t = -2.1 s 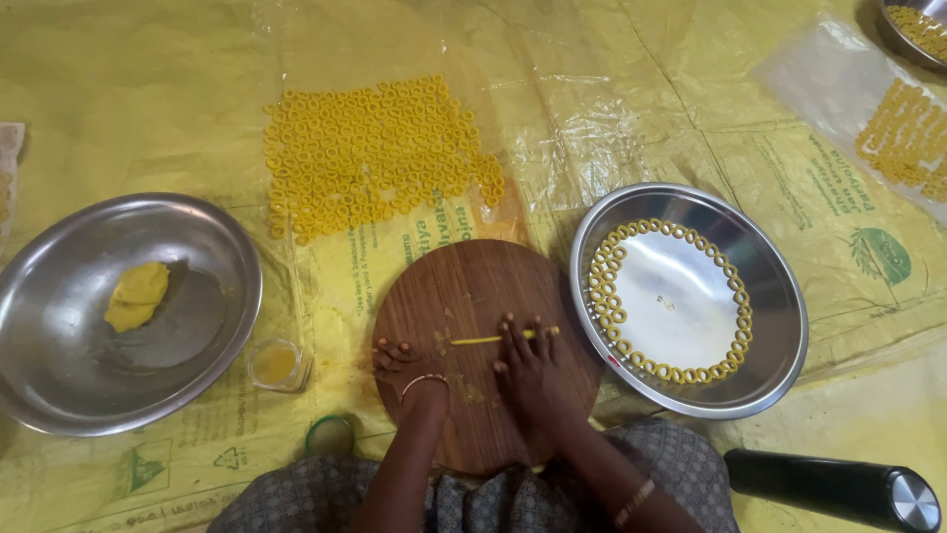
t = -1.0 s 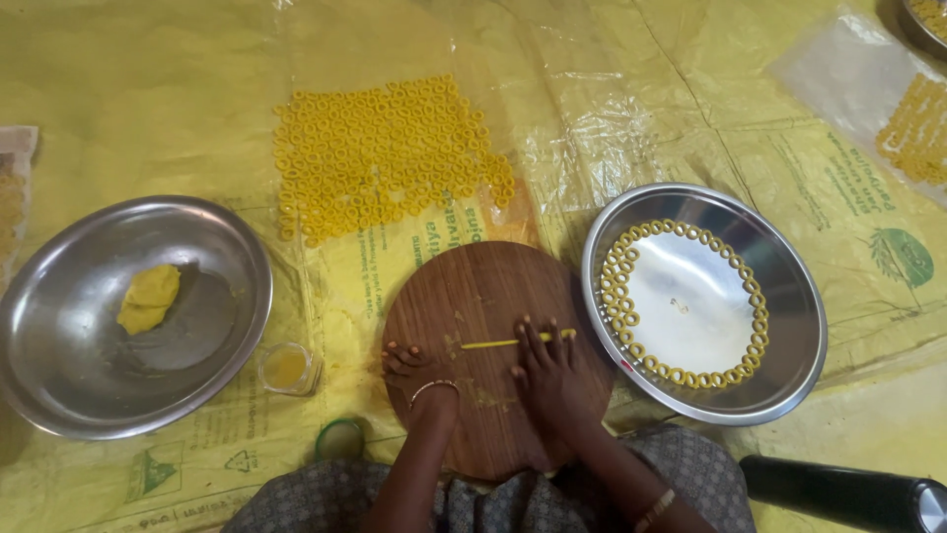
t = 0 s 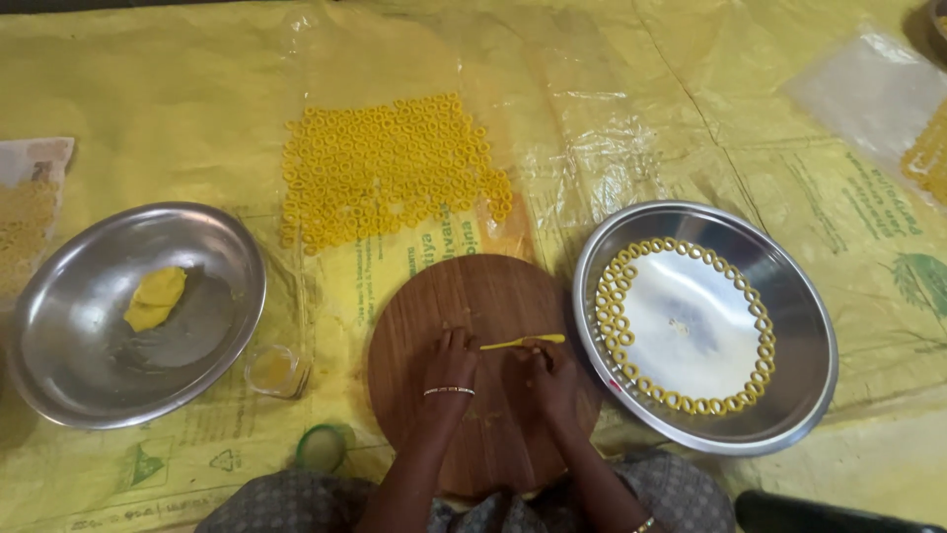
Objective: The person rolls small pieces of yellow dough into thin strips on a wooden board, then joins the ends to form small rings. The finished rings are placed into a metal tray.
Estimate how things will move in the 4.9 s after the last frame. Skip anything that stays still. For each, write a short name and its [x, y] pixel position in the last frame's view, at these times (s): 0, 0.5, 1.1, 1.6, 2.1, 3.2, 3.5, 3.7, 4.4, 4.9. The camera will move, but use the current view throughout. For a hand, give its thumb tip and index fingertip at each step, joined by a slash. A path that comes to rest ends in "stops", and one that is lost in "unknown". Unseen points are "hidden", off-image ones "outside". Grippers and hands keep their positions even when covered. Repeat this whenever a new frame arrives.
yellow dough strip: [524, 341] [533, 332] [537, 326] [534, 329] [540, 329] [548, 327] [549, 325] [549, 325] [558, 321] [568, 319]
left hand: [468, 358]/[473, 342] [486, 334]/[484, 335] [484, 327]/[484, 337] [486, 331]/[483, 330] [488, 333]/[488, 335] [491, 342]/[488, 339] [488, 343]/[484, 337] [486, 342]/[481, 335] [469, 340]/[465, 332] [474, 331]/[475, 327]
right hand: [536, 351]/[525, 346] [498, 364]/[495, 351] [508, 348]/[500, 341] [505, 349]/[505, 338] [510, 344]/[511, 333] [507, 352]/[499, 327] [507, 349]/[496, 331] [504, 347]/[493, 333] stops

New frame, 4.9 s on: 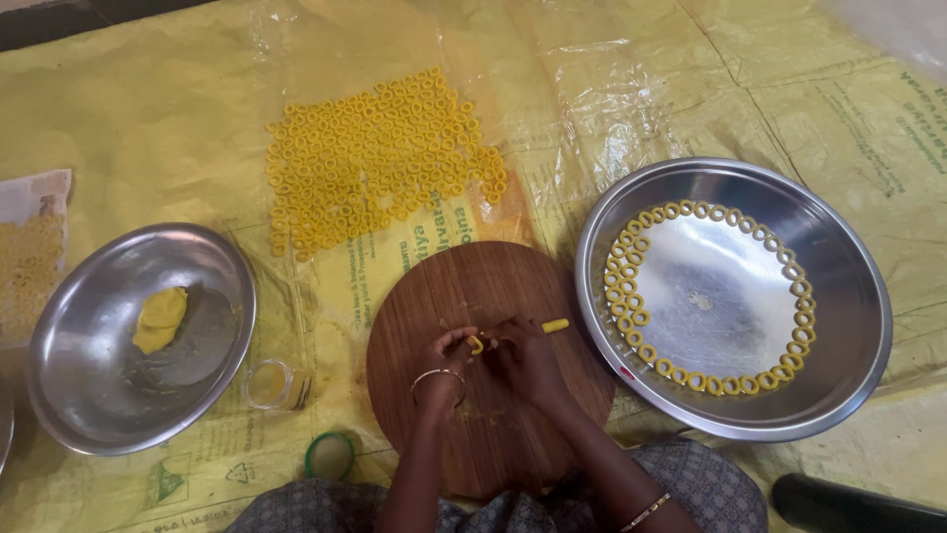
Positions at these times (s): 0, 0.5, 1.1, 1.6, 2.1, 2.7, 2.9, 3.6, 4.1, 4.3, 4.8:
small yellow dough ring: [475, 345] [485, 344] [492, 345] [497, 346] [497, 346] [499, 340] [499, 342] [497, 347] [497, 334] stops
left hand: [474, 336]/[476, 330] [480, 329]/[482, 329] [487, 334]/[487, 334] [488, 341]/[485, 332] [492, 340]/[491, 334] [487, 337]/[488, 330] [492, 342]/[491, 338] [491, 338]/[493, 346] [491, 332]/[493, 334] stops
right hand: [502, 346]/[490, 338] [499, 343]/[496, 337] [503, 339]/[497, 331] [504, 337]/[498, 332] [508, 338]/[499, 331] [507, 333]/[502, 327] [506, 333]/[502, 326] [504, 339]/[499, 330] [519, 326]/[503, 326] stops

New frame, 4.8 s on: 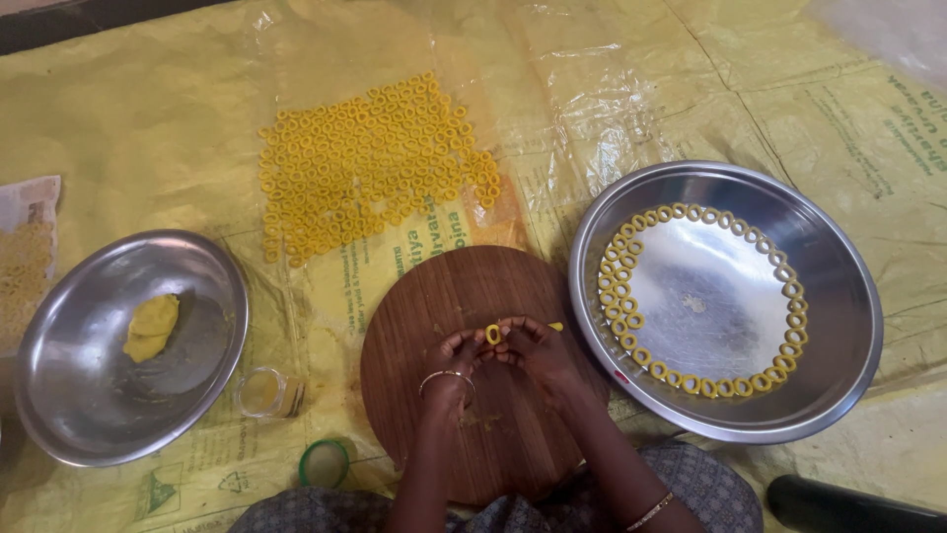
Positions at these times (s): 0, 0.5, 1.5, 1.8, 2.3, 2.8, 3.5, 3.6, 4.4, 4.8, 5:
small yellow dough ring: [493, 335] [503, 334] [683, 267] [678, 274] [643, 299] [658, 310] stops
round steel tray lined with dough rings: [725, 301] [725, 301] [730, 280] [733, 283] [747, 313] stops
left hand: [480, 331]/[488, 333] [497, 340]/[494, 337] [588, 344]/[612, 353] [602, 310]/[577, 285] [516, 331]/[503, 311] [490, 366]/[475, 353] [494, 363]/[475, 359] [493, 363]/[474, 359] stops
right hand: [506, 330]/[500, 329] [516, 339]/[514, 324] [693, 270]/[691, 262] [687, 278]/[685, 272] [651, 302]/[651, 296] [660, 310]/[661, 304] [663, 323]/[667, 311] [661, 320]/[667, 313] [662, 319]/[671, 310] stops

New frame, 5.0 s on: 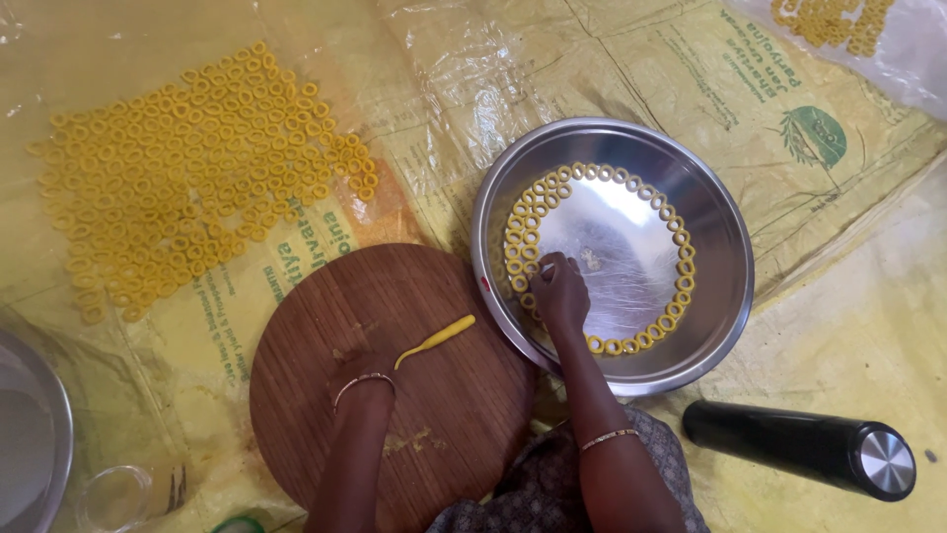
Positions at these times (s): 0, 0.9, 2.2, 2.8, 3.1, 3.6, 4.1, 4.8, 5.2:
yellow dough strip: [436, 339] [407, 359] [362, 415] [352, 442] [318, 454] [320, 471] [296, 447] [306, 441] [315, 460]
small yellow dough ring: [531, 269] [511, 271] stops
left hand: [367, 359]/[357, 367] [379, 379]/[355, 369] [344, 412]/[346, 399] [353, 489]/[300, 407] [363, 411]/[314, 390] [369, 425]/[316, 388] [360, 420]/[314, 392] [369, 427]/[324, 386] [365, 431]/[306, 395]
right hand: [533, 278]/[542, 267] [426, 356]/[410, 332] [395, 394]/[372, 376] [378, 439]/[361, 399] [356, 434]/[341, 391] [366, 452]/[352, 407] [333, 412]/[322, 366] [340, 410]/[329, 363] [374, 426]/[361, 382]

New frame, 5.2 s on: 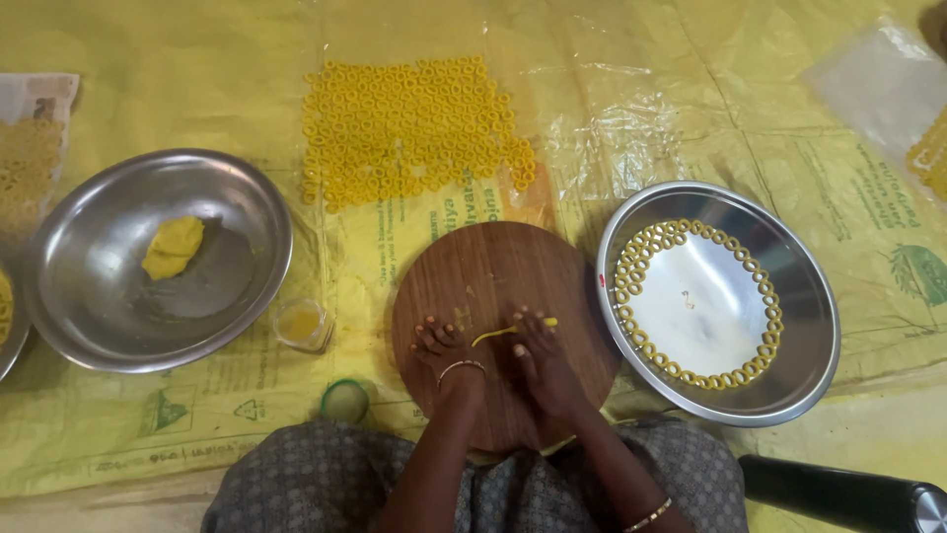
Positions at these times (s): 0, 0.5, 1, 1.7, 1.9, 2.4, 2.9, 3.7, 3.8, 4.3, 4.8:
yellow dough strip: [515, 329] [507, 317] [515, 330] [515, 325] [518, 331] [510, 308] [519, 327] [519, 327] [518, 319] stops
left hand: [481, 375]/[446, 329] [477, 371]/[446, 331] [478, 369]/[449, 326] [479, 379]/[448, 328] [474, 383]/[453, 332] [471, 392]/[448, 330] [476, 393]/[447, 329] [477, 390]/[445, 327] [473, 392]/[447, 328] [476, 391]/[443, 335] [470, 351]/[442, 326]
right hand: [519, 352]/[518, 317] [489, 342]/[489, 306] [514, 362]/[512, 324] [507, 358]/[511, 319] [527, 360]/[527, 325] [499, 325]/[505, 287] [511, 364]/[519, 321] [513, 370]/[522, 326] [511, 352]/[520, 309] [520, 345]/[520, 308] [548, 323]/[542, 306]

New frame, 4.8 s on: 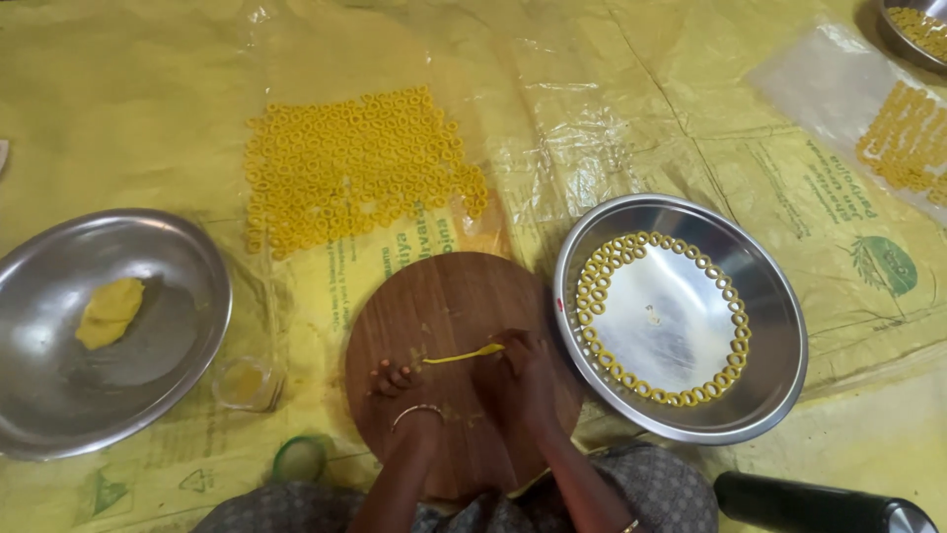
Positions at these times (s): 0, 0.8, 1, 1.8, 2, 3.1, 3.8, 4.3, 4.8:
yellow dough strip: [468, 355] [476, 352] [478, 353] [483, 347] stops
left hand: [438, 391]/[407, 368] [441, 378]/[451, 354] [440, 376]/[447, 358] [465, 356]/[461, 359] [464, 349]/[463, 364] [467, 344]/[461, 349] [466, 344]/[466, 346] [468, 342]/[469, 344] [469, 351]/[467, 347]
right hand: [505, 359]/[497, 342] [499, 338]/[490, 331] [500, 342]/[491, 331] [472, 379]/[477, 365] [474, 378]/[473, 369] [481, 364]/[471, 359] [488, 358]/[485, 356] stops

